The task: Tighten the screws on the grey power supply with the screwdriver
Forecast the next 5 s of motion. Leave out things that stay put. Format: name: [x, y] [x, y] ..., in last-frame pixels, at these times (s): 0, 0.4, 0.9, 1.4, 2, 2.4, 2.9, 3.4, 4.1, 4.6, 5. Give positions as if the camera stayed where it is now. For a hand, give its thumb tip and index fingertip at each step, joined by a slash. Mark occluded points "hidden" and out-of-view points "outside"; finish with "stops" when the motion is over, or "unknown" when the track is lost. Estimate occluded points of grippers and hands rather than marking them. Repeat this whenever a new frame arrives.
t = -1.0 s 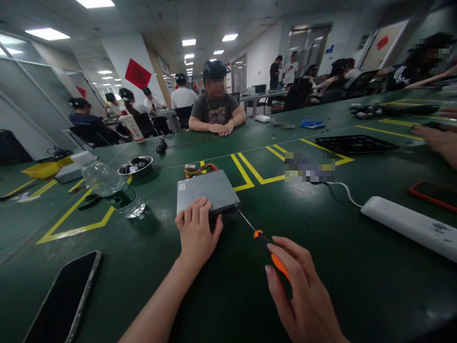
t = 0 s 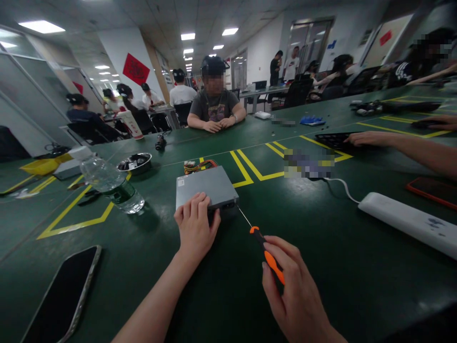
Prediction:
orange and black screwdriver: [256, 232] [255, 232] [256, 232] [241, 237] [238, 241] [229, 245] [235, 244] [232, 245] stops
right hand: [270, 264]/[265, 245] [269, 262]/[262, 244] [270, 260]/[266, 244] [259, 266]/[250, 248] [258, 274]/[241, 256] [234, 307]/[226, 284] [249, 324]/[236, 279] [252, 317]/[238, 286] [247, 309]/[235, 290] [247, 297]/[234, 290] [243, 302]/[232, 291]

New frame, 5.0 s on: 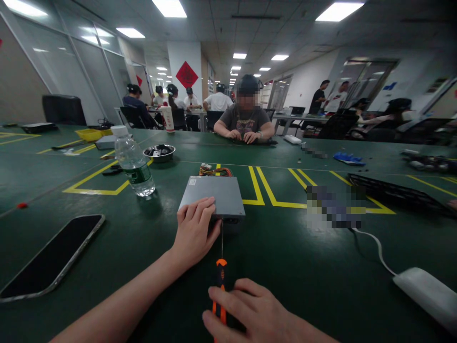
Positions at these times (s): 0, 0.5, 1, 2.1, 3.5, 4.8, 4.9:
orange and black screwdriver: [221, 265] [225, 262] [227, 263] [221, 265] [250, 263] stops
right hand: [217, 339]/[209, 318] [230, 327]/[215, 317] [222, 327]/[222, 320] [219, 330]/[211, 315] [256, 311]/[243, 289] [257, 330]/[245, 308] [255, 337]/[250, 306]

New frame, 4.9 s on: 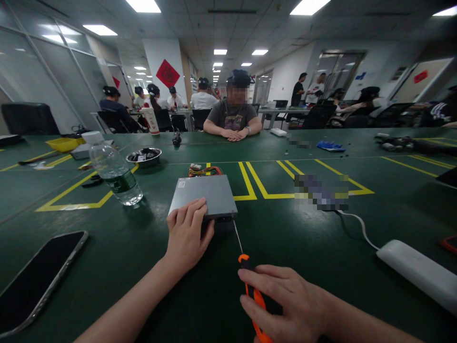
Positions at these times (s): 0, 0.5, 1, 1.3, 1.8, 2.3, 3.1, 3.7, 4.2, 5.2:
orange and black screwdriver: [244, 260] [243, 260] [241, 260] [242, 261] [244, 260] [243, 260] [242, 262] [241, 260] [241, 261] [226, 262]
right hand: [254, 334]/[247, 304] [256, 337]/[247, 305] outside/[242, 309] outside/[245, 307] outside/[250, 307] outside/[243, 301] [248, 342]/[236, 305] outside/[235, 305] outside/[231, 306] outside/[223, 310]

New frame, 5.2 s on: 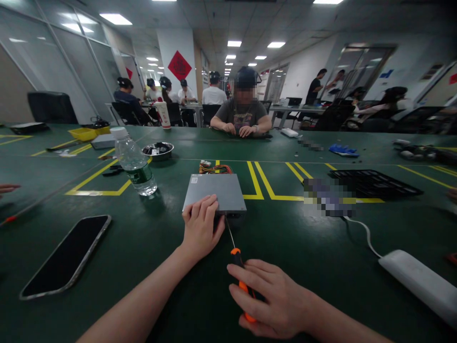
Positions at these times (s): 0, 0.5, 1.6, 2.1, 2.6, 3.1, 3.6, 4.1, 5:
orange and black screwdriver: [236, 253] [229, 256] [230, 254] [230, 255] [227, 255] [228, 255] [229, 254] [228, 254] [251, 253]
right hand: [243, 322]/[232, 293] [236, 323]/[224, 297] [229, 335]/[229, 302] [232, 333]/[233, 302] [230, 328]/[227, 303] [233, 325]/[223, 300] [235, 326]/[224, 297] [235, 327]/[225, 295] [262, 315]/[250, 292]

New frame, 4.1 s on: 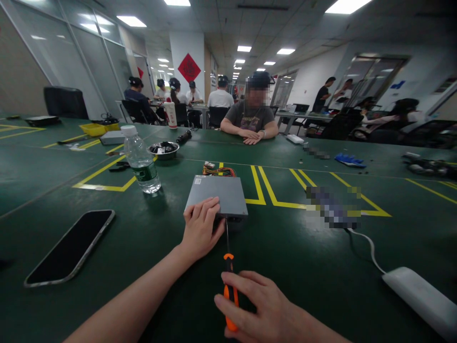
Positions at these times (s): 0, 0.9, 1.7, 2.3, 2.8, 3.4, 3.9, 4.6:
orange and black screwdriver: [228, 258] [252, 259] [252, 259] [260, 254] [254, 257] [256, 258] [255, 257] [258, 255]
right hand: [233, 332]/[224, 299] [261, 323]/[249, 299] [259, 309]/[249, 300] [269, 292]/[257, 289] [261, 302]/[250, 293] [261, 296]/[251, 288] [264, 302]/[249, 290] [266, 299]/[258, 291]

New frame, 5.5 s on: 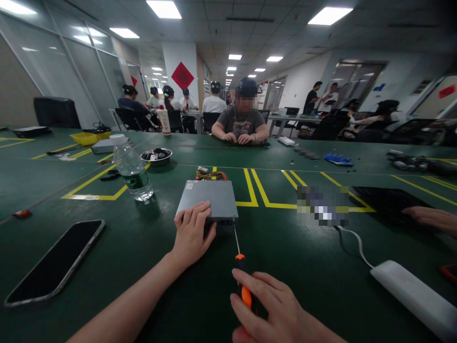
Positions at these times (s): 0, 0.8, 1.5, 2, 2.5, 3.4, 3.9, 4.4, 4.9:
orange and black screwdriver: [240, 259] [235, 261] [237, 261] [223, 263] [224, 262] [226, 262] [226, 262] [225, 263] [219, 263]
right hand: [240, 331]/[235, 302] [240, 338]/[235, 302] [241, 329]/[234, 307] [236, 334]/[226, 313] [233, 330]/[224, 311] [236, 325]/[228, 311] [236, 324]/[227, 309] [233, 328]/[226, 312] [225, 341]/[214, 311]

